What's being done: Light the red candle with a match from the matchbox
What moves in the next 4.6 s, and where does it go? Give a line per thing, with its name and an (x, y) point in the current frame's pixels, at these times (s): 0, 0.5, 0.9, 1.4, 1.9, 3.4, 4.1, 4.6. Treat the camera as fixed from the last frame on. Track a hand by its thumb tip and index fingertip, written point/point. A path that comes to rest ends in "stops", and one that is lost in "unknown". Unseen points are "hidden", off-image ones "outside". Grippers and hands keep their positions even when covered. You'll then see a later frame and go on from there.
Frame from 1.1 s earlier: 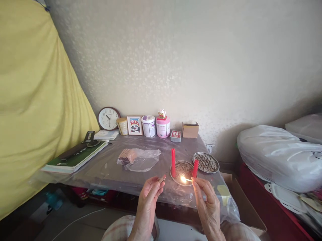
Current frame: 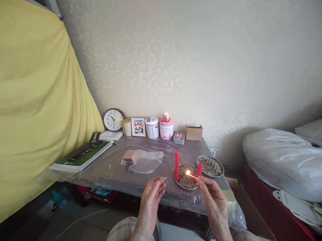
wooden matchstick: (193, 176) (187, 163) (184, 156) (183, 153) (182, 153) (183, 152) (237, 156) (229, 170)
right hand: (199, 181)/(199, 180) (193, 166)/(193, 166) (188, 158)/(189, 159) (187, 156)/(188, 156) (187, 155)/(188, 156) (187, 154)/(188, 155) (241, 159)/(238, 162) (233, 172)/(232, 173)

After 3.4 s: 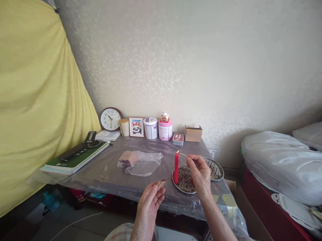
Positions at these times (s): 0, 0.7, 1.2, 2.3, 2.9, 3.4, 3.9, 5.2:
wooden matchstick: (183, 155) (240, 160) (229, 174) (222, 176) stops
right hand: (188, 157)/(188, 158) (244, 163)/(241, 166) (233, 176)/(233, 176) (225, 176)/(226, 178) (225, 178)/(223, 179) (224, 177)/(224, 180) (225, 176)/(224, 180) (227, 177)/(223, 177)

